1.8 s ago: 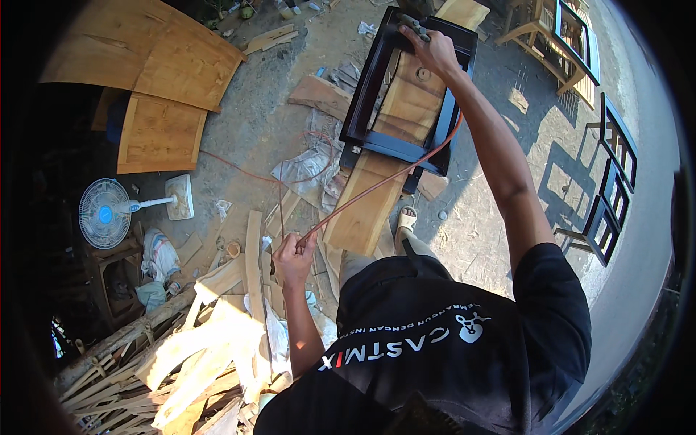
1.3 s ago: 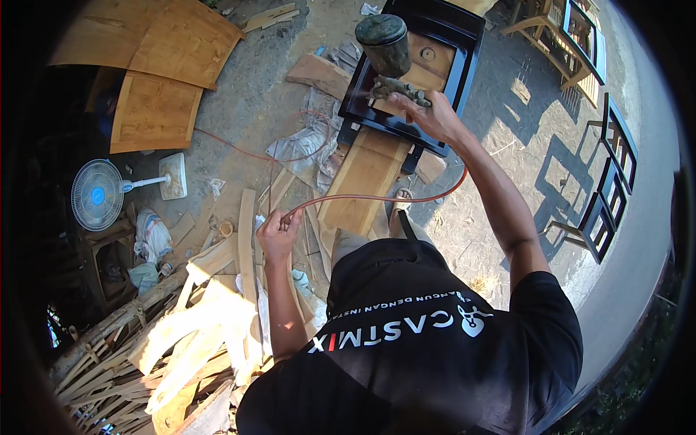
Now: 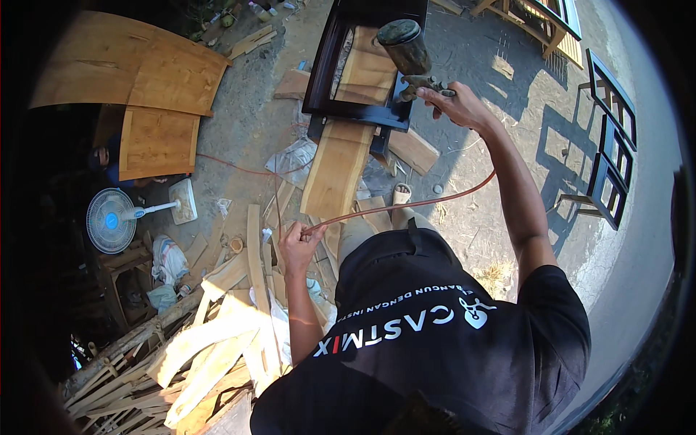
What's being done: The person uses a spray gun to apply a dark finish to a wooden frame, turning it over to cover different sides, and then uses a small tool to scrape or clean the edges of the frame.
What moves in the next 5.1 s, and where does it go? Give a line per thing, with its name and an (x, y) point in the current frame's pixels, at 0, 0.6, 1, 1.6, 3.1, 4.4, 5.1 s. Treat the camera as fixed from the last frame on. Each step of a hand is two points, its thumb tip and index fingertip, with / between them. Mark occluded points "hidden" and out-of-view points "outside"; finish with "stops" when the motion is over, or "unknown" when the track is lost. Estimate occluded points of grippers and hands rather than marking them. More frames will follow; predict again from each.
spray gun with paint cup: (415, 72) (394, 18) (465, 75) (468, 19) (471, 112) (486, 49) (466, 140)
red air hose: (397, 207) (379, 170) (416, 208) (425, 170) (418, 225) (453, 173) (438, 227)
left hand: (321, 224)/(307, 233) (304, 225)/(293, 239) (332, 224)/(317, 237) (345, 212)/(329, 224) (332, 242)/(323, 254) (381, 221)/(376, 239) (371, 260)/(363, 275)
right hand: (415, 92)/(432, 107) (385, 35)/(396, 47) (463, 94)/(465, 112) (455, 29)/(462, 45) (471, 132)/(470, 145) (487, 60)/(485, 78) (472, 168)/(469, 160)

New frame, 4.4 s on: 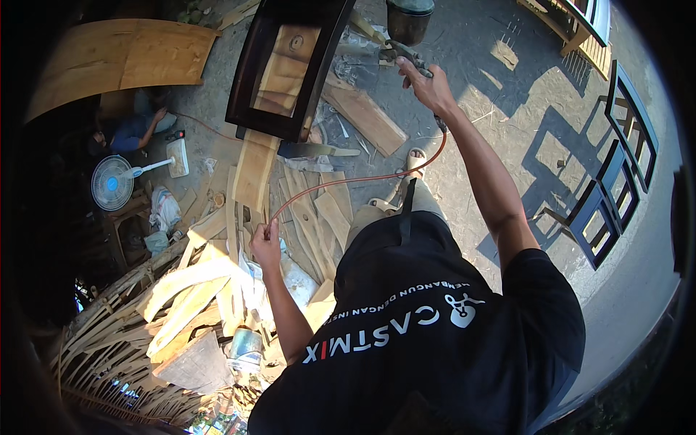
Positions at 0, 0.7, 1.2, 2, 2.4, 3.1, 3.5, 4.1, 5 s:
spray gun with paint cup: (405, 46) (349, 159) (349, 164) (414, 20) outside outside outside outside (242, 45)
red air hose: (364, 178) (341, 227) (338, 235) (374, 165) (393, 135) (407, 130) (383, 133) (336, 140) (287, 158)
left hand: (274, 220)/(272, 233) (272, 246)/(268, 256) (273, 253)/(270, 262) (297, 217)/(295, 230) (314, 199)/(310, 217) (322, 192)/(318, 208) (295, 192)/(292, 207) (257, 189)/(253, 201) (231, 206)/(230, 220)
right hand: (397, 61)/(405, 80) (348, 189)/(357, 177) (346, 191)/(358, 182) (404, 33)/(413, 54) outside/(427, 9) outside outside outside/(364, 8) (241, 65)/(262, 55)

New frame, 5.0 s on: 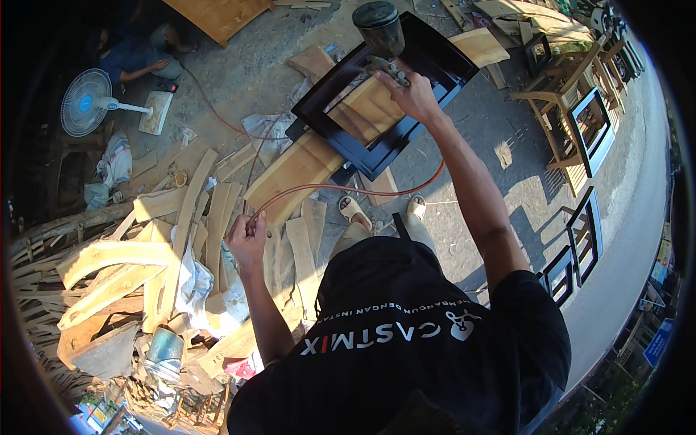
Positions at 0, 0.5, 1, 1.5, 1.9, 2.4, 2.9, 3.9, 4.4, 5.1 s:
spray gun with paint cup: (385, 58) (338, 95) (436, 183) (499, 272) (500, 283) (476, 268) (442, 282) outside outside (485, 1)
red air hose: (353, 190) (323, 204) (364, 258) (371, 293) (352, 284) (297, 235) (280, 177) (252, 21) outside outside
left hand: (261, 213)/(253, 228) (250, 222)/(241, 237) (280, 244)/(270, 252) (293, 276)/(285, 277) (264, 274)/(259, 275) (209, 232)/(207, 237) (202, 164)/(205, 147) (234, 28)/(232, 31) outside unknown
right hand: (377, 77)/(388, 79) (337, 119)/(350, 122) (434, 205)/(432, 208) (485, 283)/(478, 277) (487, 291)/(477, 281) (472, 267)/(459, 253) (442, 273)/(434, 252) outside/(333, 4) outside outside

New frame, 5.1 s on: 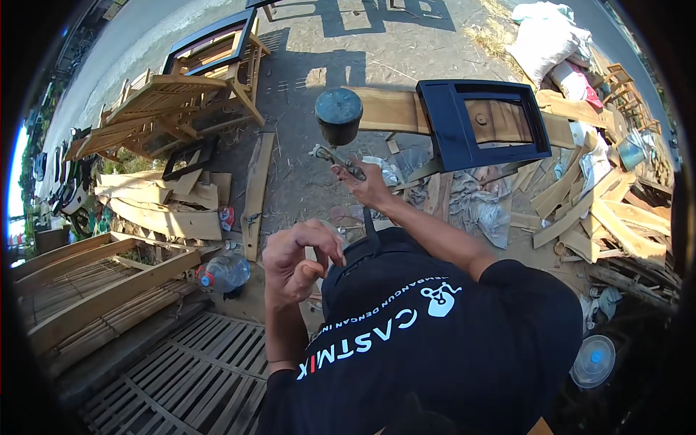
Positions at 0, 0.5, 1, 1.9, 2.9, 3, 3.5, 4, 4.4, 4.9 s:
spray gun with paint cup: (337, 146) (343, 131) (415, 136) (411, 105) (402, 81) (404, 81) (406, 168) (432, 147) (445, 112) (497, 109)
red air hose: (419, 194) (372, 217) (319, 191) (308, 131) (301, 98) (300, 98) (303, 140) (316, 150) (331, 145) (394, 139)
left hand: (307, 279)/(331, 257) (111, 282)/(135, 296) (256, 145)/(257, 151) (264, 91)/(261, 97) (266, 83)/(264, 88) (264, 84)/(262, 89) (265, 79)/(262, 83) (280, 94)/(277, 98) (262, 112)/(259, 116) (277, 101)/(275, 105)
right hand: (336, 171)/(336, 169) (323, 142)/(329, 145) (395, 128)/(397, 137) (391, 93)/(391, 113) (383, 71)/(378, 93) (384, 70)/(380, 91) (398, 146)/(391, 159) (412, 131)/(411, 146) (425, 103)/(426, 115) (485, 96)/(476, 116)

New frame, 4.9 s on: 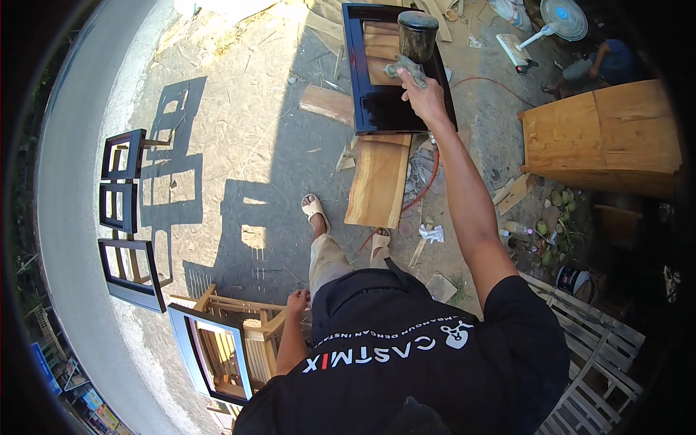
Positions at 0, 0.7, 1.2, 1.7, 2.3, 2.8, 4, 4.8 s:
spray gun with paint cup: (411, 62) (408, 43) (395, 13) (400, 13) (412, 3) (434, 8) (435, 73) (386, 7)
red air hose: (428, 184) (410, 161) (407, 121) (411, 120) (415, 123) (430, 126) (414, 179) (409, 128)
left hand: (305, 289)/(306, 291) (267, 245)/(271, 249) (260, 242)/(264, 247) (260, 246)/(264, 251) (261, 245)/(265, 250) (259, 248)/(263, 254) (257, 235)/(261, 240) (253, 238)/(257, 243)
right hand: (398, 70)/(405, 86) (392, 51)/(399, 68) (377, 17)/(389, 32) (387, 18)/(398, 33) (394, 4)/(408, 17) (417, 9)/(432, 26) (418, 79)/(427, 102) (370, 11)/(386, 30)

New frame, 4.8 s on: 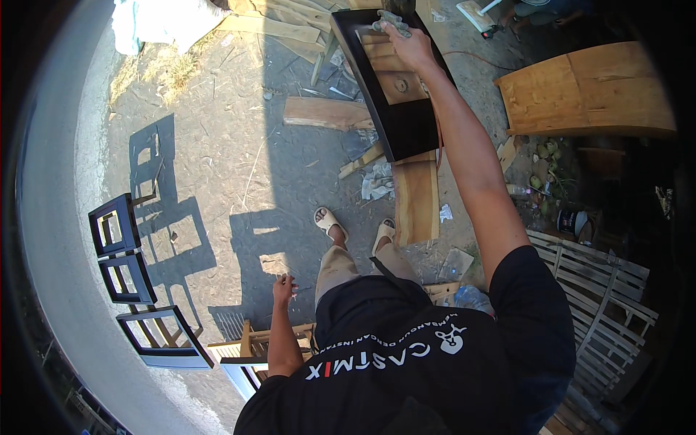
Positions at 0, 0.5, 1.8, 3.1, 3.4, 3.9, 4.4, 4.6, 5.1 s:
spray gun with paint cup: (396, 18) (433, 63) (390, 232) (349, 122) (318, 71) (315, 26) (351, 139) (361, 189) (369, 224)
red air hose: (439, 147) (462, 181) (376, 305) (270, 196) (258, 162) (259, 143) (262, 196) (260, 221) (260, 245)
left hand: (289, 274)/(293, 277) (294, 266)/(298, 268) outside (227, 280)/(224, 254) (227, 271)/(223, 250) (218, 271)/(218, 255) (204, 255)/(206, 248) (185, 257)/(185, 252) (186, 239)/(188, 234)
right hand: (381, 26)/(396, 43) (426, 74)/(432, 93) (372, 251)/(373, 248) (322, 124)/(331, 134) (297, 76)/(312, 83) (294, 34)/(313, 48) (324, 134)/(337, 145) (337, 177)/(343, 188) (344, 213)/(339, 223)

